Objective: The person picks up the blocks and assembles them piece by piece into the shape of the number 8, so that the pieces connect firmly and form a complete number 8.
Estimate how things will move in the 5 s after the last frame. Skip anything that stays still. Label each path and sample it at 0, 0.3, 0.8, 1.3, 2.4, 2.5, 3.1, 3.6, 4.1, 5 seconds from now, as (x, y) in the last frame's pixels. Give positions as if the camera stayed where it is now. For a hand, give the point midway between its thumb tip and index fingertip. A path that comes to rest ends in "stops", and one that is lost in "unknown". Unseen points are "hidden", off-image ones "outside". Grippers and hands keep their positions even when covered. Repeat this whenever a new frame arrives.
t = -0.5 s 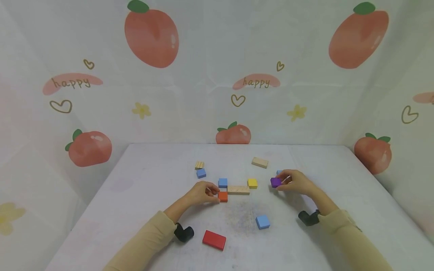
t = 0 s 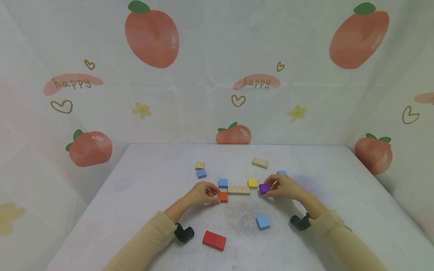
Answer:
purple square block: (264, 189) (261, 191) (259, 194) (257, 196) stops
right hand: (264, 192) (261, 195) (258, 197) (256, 199) (255, 201) (255, 201) (255, 201) (255, 201) (255, 201) (259, 199)

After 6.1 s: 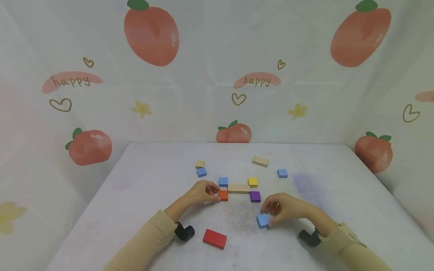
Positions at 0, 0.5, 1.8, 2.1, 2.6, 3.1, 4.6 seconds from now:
blue square block: (263, 221) (263, 221) (260, 213) (259, 210) (257, 208) stops
right hand: (265, 220) (266, 222) (263, 216) (262, 213) (259, 211) stops

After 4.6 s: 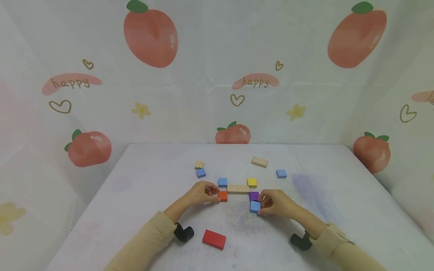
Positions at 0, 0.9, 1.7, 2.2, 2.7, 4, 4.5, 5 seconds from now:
blue square block: (201, 173) (201, 173) (201, 173) (201, 172) (201, 173) (199, 176) (203, 181) (208, 185)
left hand: (218, 197) (204, 182) (196, 174) (195, 174) (195, 175) (193, 179) (197, 184) (202, 189)

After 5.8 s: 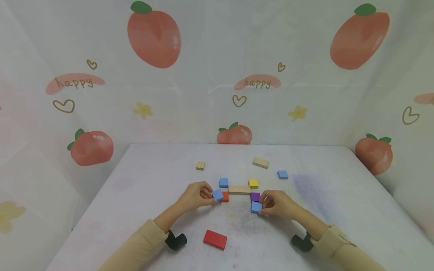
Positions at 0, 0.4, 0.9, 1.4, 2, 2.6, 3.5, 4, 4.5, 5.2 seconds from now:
blue square block: (218, 195) (220, 200) (223, 205) stops
left hand: (212, 200) (214, 204) (216, 209) (218, 210) (219, 211) (219, 210) (220, 210) (220, 210) (219, 210) (216, 212)

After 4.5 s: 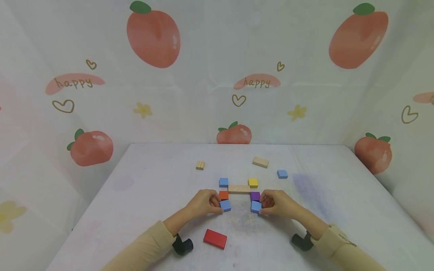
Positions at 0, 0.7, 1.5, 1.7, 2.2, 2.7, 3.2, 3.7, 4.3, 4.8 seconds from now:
red rectangular block: (215, 239) (215, 239) (215, 239) (215, 239) (216, 239) (218, 234) (226, 219) (235, 214) (240, 211) (242, 212)
left hand: (219, 209) (216, 211) (209, 235) (209, 236) (206, 239) (209, 234) (217, 221) (226, 215) (231, 214) (234, 215)

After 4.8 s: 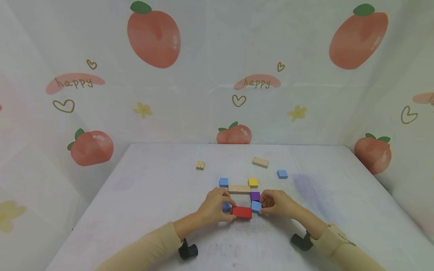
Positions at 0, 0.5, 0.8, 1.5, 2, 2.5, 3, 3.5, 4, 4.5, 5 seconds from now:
left hand: (234, 215) (234, 215) (234, 215) (234, 216) (233, 215) (220, 207) stops

